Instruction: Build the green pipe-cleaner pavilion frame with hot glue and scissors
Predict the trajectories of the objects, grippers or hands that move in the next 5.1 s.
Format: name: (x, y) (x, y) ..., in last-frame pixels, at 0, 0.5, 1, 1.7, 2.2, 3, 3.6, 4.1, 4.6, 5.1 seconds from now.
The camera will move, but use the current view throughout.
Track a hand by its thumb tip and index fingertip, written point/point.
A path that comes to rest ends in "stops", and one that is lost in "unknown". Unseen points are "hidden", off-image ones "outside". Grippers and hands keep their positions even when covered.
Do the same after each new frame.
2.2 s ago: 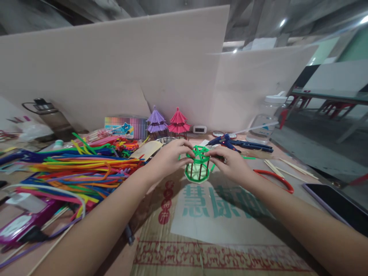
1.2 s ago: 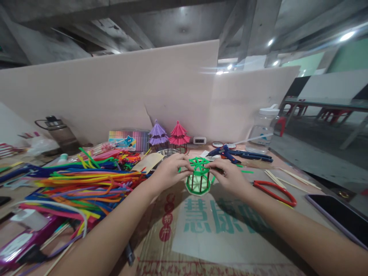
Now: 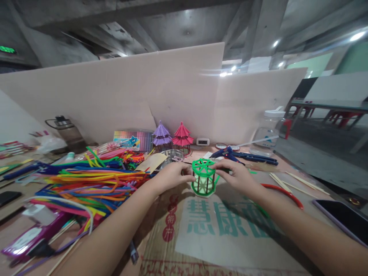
left hand: (196, 180)/(190, 179) (203, 181)/(200, 170) (204, 179)/(201, 176) (204, 176)/(203, 173) (205, 176)/(203, 174) (195, 162)/(195, 166) (193, 172)/(191, 177) (195, 178)/(187, 180) (202, 176)/(202, 172) (203, 176)/(202, 174)

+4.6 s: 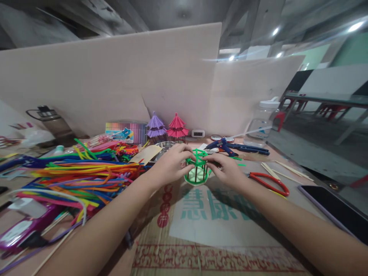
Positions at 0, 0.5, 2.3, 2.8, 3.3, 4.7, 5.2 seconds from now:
long green pipe cleaner: hidden hidden (233, 166) (230, 167) (225, 168) (221, 170) (232, 186)

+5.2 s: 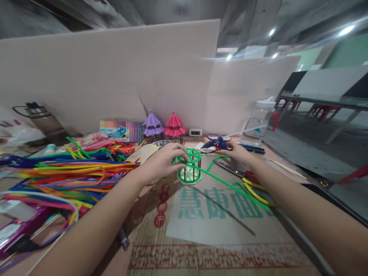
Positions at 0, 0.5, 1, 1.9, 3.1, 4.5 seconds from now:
blue hot glue gun: (217, 143) (222, 142) (227, 170) (222, 173) (222, 173) (225, 164)
long green pipe cleaner: (229, 185) (226, 182) (226, 189) (221, 189) (221, 189) (223, 181)
left hand: (186, 165)/(188, 163) (188, 168)/(189, 161) (189, 169)/(191, 148) (189, 164)/(189, 148) stops
right hand: (219, 151)/(221, 147) (216, 149)/(217, 151) (214, 177)/(213, 173) (212, 177)/(221, 181) (213, 177)/(220, 181) (218, 168)/(220, 173)

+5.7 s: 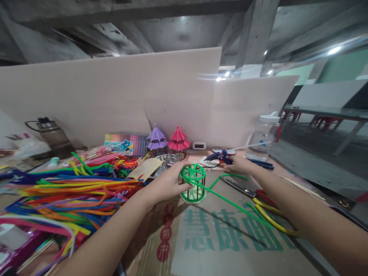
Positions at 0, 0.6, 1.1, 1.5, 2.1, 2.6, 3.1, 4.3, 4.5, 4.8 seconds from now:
long green pipe cleaner: (227, 200) (221, 192) (227, 190) (227, 189) (227, 189) (229, 190) stops
left hand: (191, 185)/(194, 165) (194, 185)/(196, 165) (194, 184)/(194, 166) (194, 184)/(194, 167) (193, 185)/(196, 167) (193, 185)/(196, 167) (193, 186)/(198, 168) (201, 186)/(199, 185) (201, 186)/(200, 186) (196, 176)/(199, 177)
right hand: (225, 167)/(227, 165) (211, 183)/(218, 179) (214, 178)/(213, 178) (214, 177)/(214, 180) (213, 177)/(209, 173) (212, 176)/(208, 172) (211, 176)/(205, 169) (213, 181)/(204, 181) stops

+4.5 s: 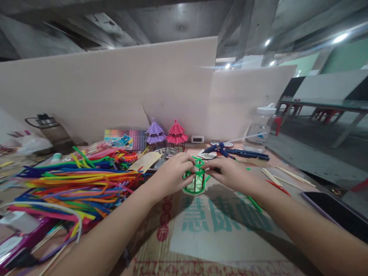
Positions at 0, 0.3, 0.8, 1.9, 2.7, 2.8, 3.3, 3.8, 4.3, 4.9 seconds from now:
left hand: (196, 175)/(195, 175) (191, 166)/(195, 167) (189, 165)/(189, 166) (198, 175)/(194, 174) (191, 171)/(195, 169) (191, 168)/(195, 168) (187, 156)/(183, 168) (192, 162)/(191, 170) (196, 187)/(199, 187) (194, 171)/(193, 170)

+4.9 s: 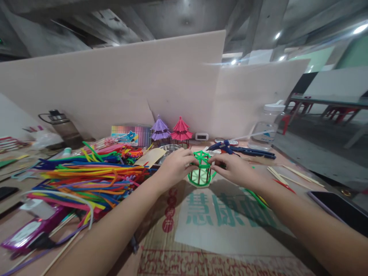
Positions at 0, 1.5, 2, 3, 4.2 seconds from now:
long green pipe cleaner: (230, 176) (228, 174) (235, 182) (230, 177) (231, 185)
left hand: (198, 167)/(197, 166) (199, 169)/(198, 162) (199, 168)/(196, 163) (200, 173)/(197, 151) (197, 170)/(193, 148)
right hand: (211, 167)/(208, 166) (209, 167)/(205, 165) (211, 164)/(215, 170) (224, 151)/(226, 147) unknown

